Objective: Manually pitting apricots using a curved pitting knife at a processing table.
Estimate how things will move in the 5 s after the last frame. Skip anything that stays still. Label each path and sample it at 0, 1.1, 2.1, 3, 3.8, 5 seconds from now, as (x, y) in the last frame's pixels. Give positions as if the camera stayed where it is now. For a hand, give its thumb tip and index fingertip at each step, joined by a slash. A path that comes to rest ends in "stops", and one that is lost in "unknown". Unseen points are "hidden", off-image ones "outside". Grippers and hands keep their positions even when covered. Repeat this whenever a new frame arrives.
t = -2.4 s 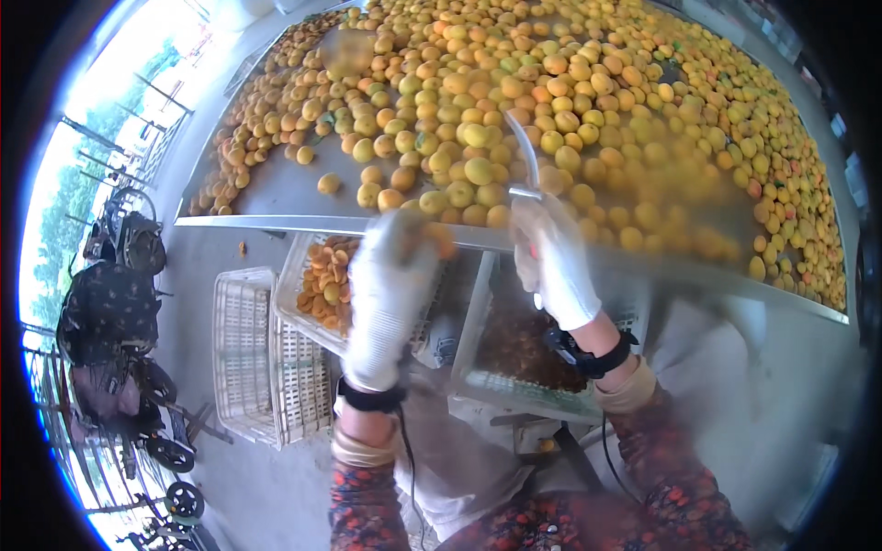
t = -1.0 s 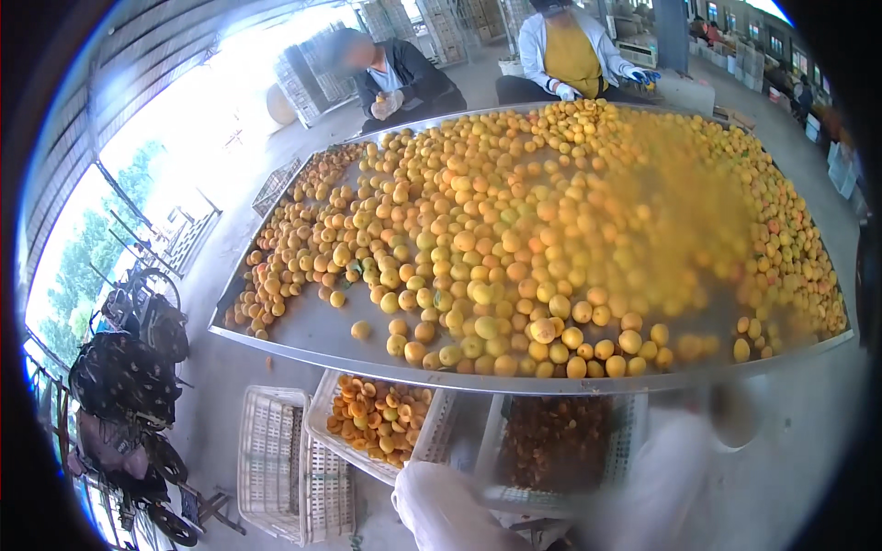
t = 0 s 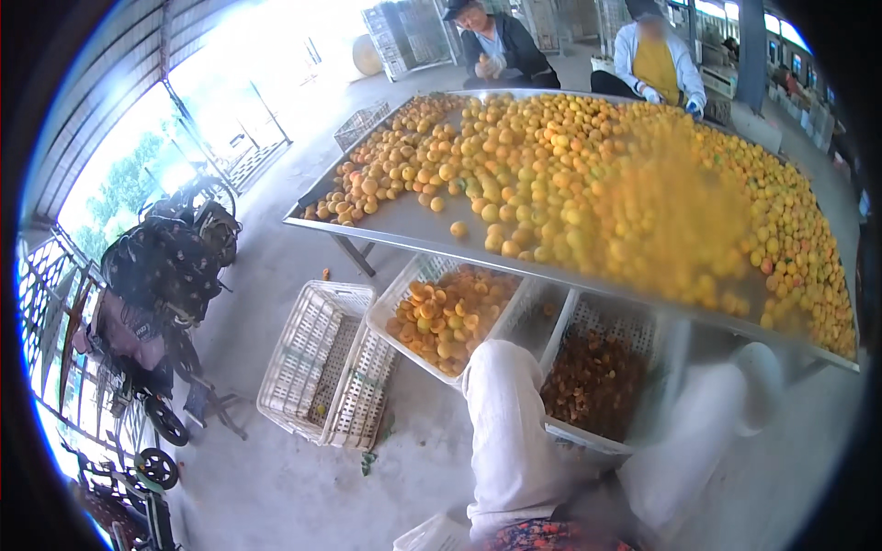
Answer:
curved pitting knife with red handle: hidden hidden hidden (788, 455) (706, 305) (689, 309)
left hand: (431, 520)/(417, 490) (412, 536)/(411, 532) (413, 534)/(414, 527) (446, 244)/(444, 235) (488, 208)/(483, 197) (444, 231)/(433, 195)
right hand: (661, 377)/(658, 376) (703, 443)/(700, 444) (671, 484)/(668, 486) (780, 473)/(778, 468) (704, 321)/(697, 316) (692, 323)/(684, 318)

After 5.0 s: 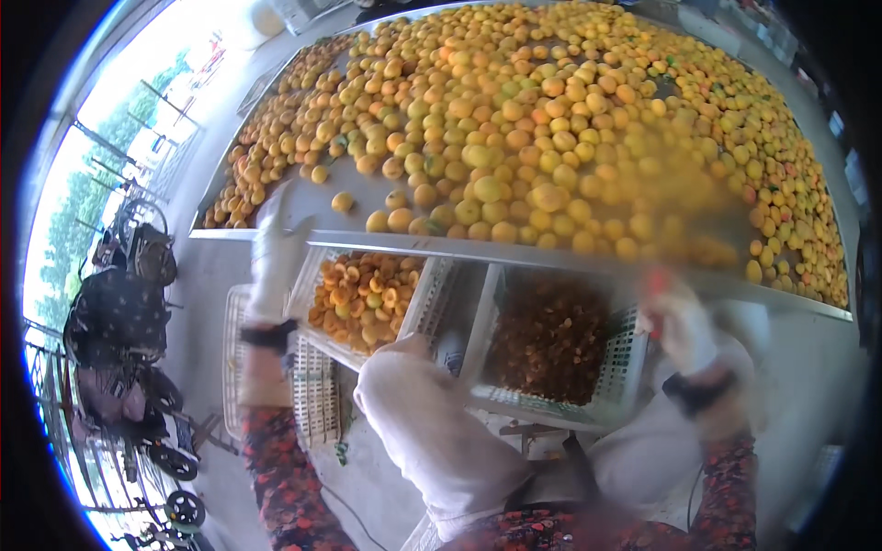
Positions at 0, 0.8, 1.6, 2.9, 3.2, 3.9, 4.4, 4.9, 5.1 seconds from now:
curved pitting knife with red handle: (655, 278) (658, 279) (651, 284) (672, 279) (665, 268) (636, 272) (644, 272) (623, 266) (609, 271)
small yellow apricot: hidden hidden hidden (536, 129) (287, 221) hidden hidden hidden hidden
dull yellow apricot: hidden hidden hidden hidden hidden hidden (460, 212) (208, 281) hidden
left hand: (313, 220)/(288, 180) (485, 176)/(483, 146) (370, 162)/(371, 137) (533, 157)/(537, 144) (296, 220)/(288, 204) (440, 222)/(449, 199) (475, 218)/(456, 219) (220, 281)/(222, 276) (221, 278)/(210, 269)
right hand: (658, 299)/(647, 289) (657, 304)/(647, 296) (646, 307)/(636, 299) (674, 303)/(663, 292) (667, 294)/(656, 287) (635, 296)/(625, 290) (641, 296)/(630, 290) (627, 291)/(615, 287) (616, 287)/(602, 288)

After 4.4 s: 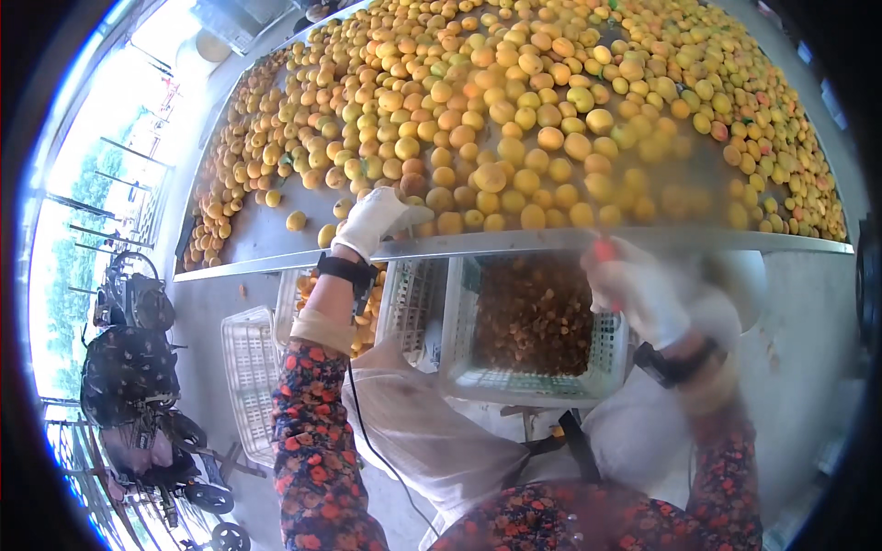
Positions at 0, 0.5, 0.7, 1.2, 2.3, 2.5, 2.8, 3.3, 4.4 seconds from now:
curved pitting knife with red handle: (602, 241) (579, 239) (565, 246) (566, 239) (502, 271) (507, 269) (505, 268) (506, 257) (498, 245)
dull yellow apricot: (409, 209) (193, 326) hidden hidden hidden hidden hidden hidden hidden
large yellow-orange apricot: hidden hidden hidden (347, 187) (477, 233) (481, 233) (485, 234) (487, 225) (475, 220)
left hand: (424, 213)/(408, 217) (203, 324)/(205, 318) (205, 319)/(194, 313) (344, 206)/(344, 175) (468, 253)/(470, 212) (473, 252)/(474, 212) (479, 248)/(481, 220) (465, 229)/(499, 219) (440, 216)/(473, 205)
right hand: (603, 269)/(590, 262) (587, 265)/(574, 261) (573, 262)/(561, 264) (578, 245)/(560, 250) (516, 300)/(510, 288) (520, 296)/(514, 284) (518, 286)/(510, 284) (516, 274)/(508, 270) (502, 268)/(502, 264)

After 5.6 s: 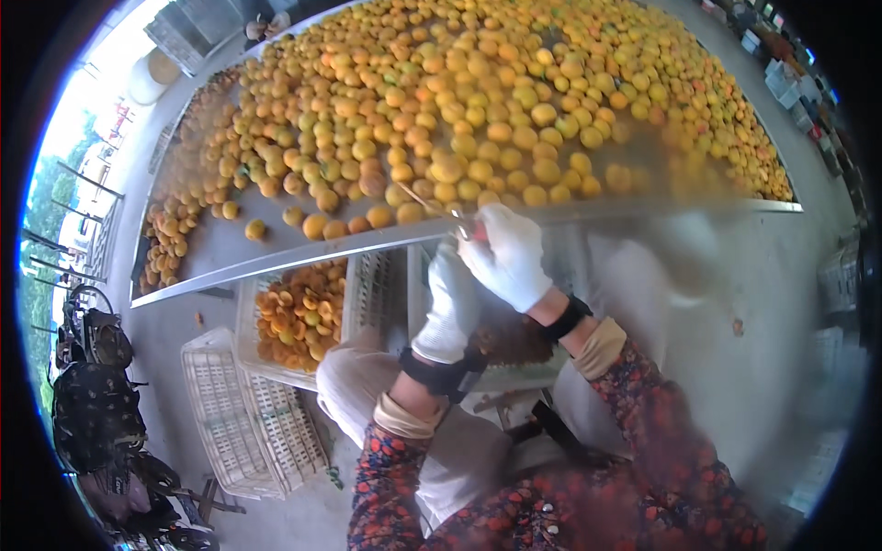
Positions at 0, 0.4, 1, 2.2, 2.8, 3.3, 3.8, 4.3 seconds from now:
curved pitting knife with red handle: (456, 219) (485, 222) hidden (438, 154) (453, 134) (518, 156) (531, 155) (530, 157)
large yellow-orange apricot: hidden hidden hidden (405, 272) (407, 267) (439, 252) stops
left hand: (444, 244)/(468, 237) (463, 252)/(465, 236) (452, 250)/(481, 232) (374, 255)/(419, 255) (375, 246)/(409, 230) (464, 246)/(424, 219) (442, 230)/(423, 221) (418, 232)/(429, 229)
right hand: (461, 239)/(477, 233) (465, 232)/(484, 234) (454, 252)/(465, 241) (419, 185)/(410, 191) (421, 153)/(411, 170) (477, 167)/(471, 170) (499, 147)/(500, 182) (490, 150)/(497, 181)

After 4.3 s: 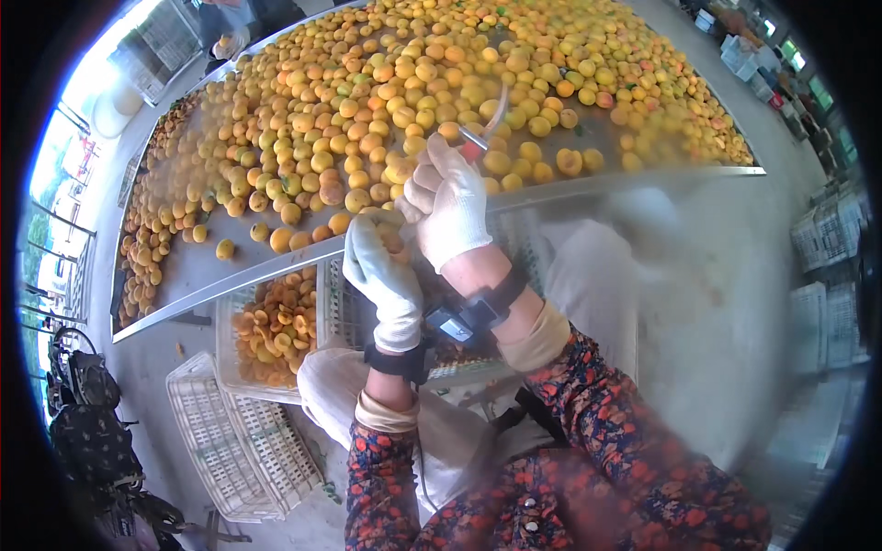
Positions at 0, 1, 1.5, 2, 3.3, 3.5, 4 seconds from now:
curved pitting knife with red handle: (475, 139) (390, 117) (447, 106) (364, 147) (459, 89) (462, 95) (469, 103)
large yellow-orange apricot: (391, 240) (389, 239) (387, 239) (384, 253) (384, 221) (394, 217) (402, 224)
left hand: (374, 224)/(385, 221) (400, 229)/(401, 230) (378, 218)/(382, 214) (384, 226)/(368, 204) (349, 209)/(376, 190) (350, 210)/(380, 185) (369, 213)/(387, 192)
right hand: (436, 137)/(445, 166) (344, 157)/(340, 172) (392, 133)/(385, 141) (327, 189)/(328, 181) (411, 112)/(395, 124) (420, 110)/(412, 124) (423, 123)/(413, 126)

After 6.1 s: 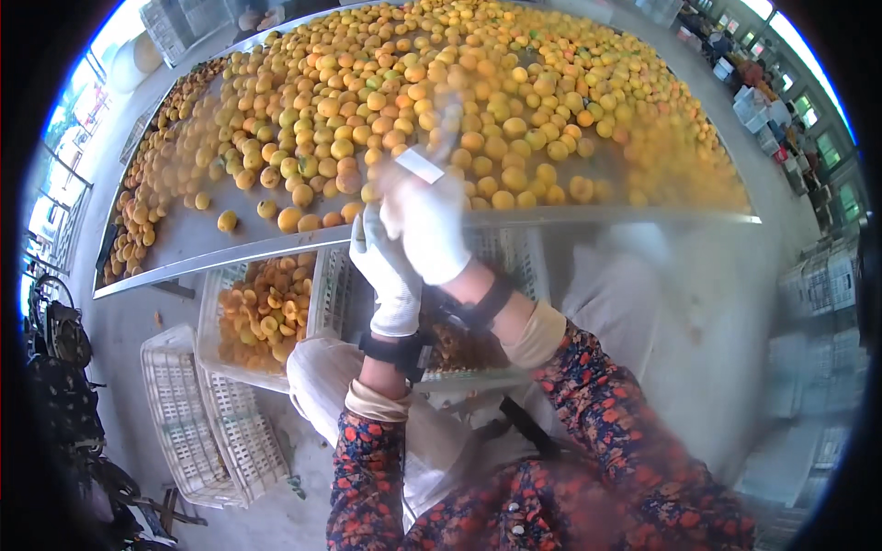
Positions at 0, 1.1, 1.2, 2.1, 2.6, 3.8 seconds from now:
curved pitting knife with red handle: (422, 164) (342, 257) (354, 259) (464, 251) (458, 256) (382, 274)
yellow apricot: (289, 219) (289, 219) (289, 219) (289, 219) (246, 221) (340, 244)
left hand: (371, 212)/(387, 208) (393, 226)/(392, 219) (391, 211)/(394, 207) (297, 247)/(294, 240) (250, 226)/(244, 227) (304, 239)/(337, 213)
right hand: (379, 188)/(380, 192) (336, 240)/(346, 236) (337, 253)/(353, 252) (456, 266)/(452, 265) (461, 278)/(459, 268) (397, 291)/(390, 286)

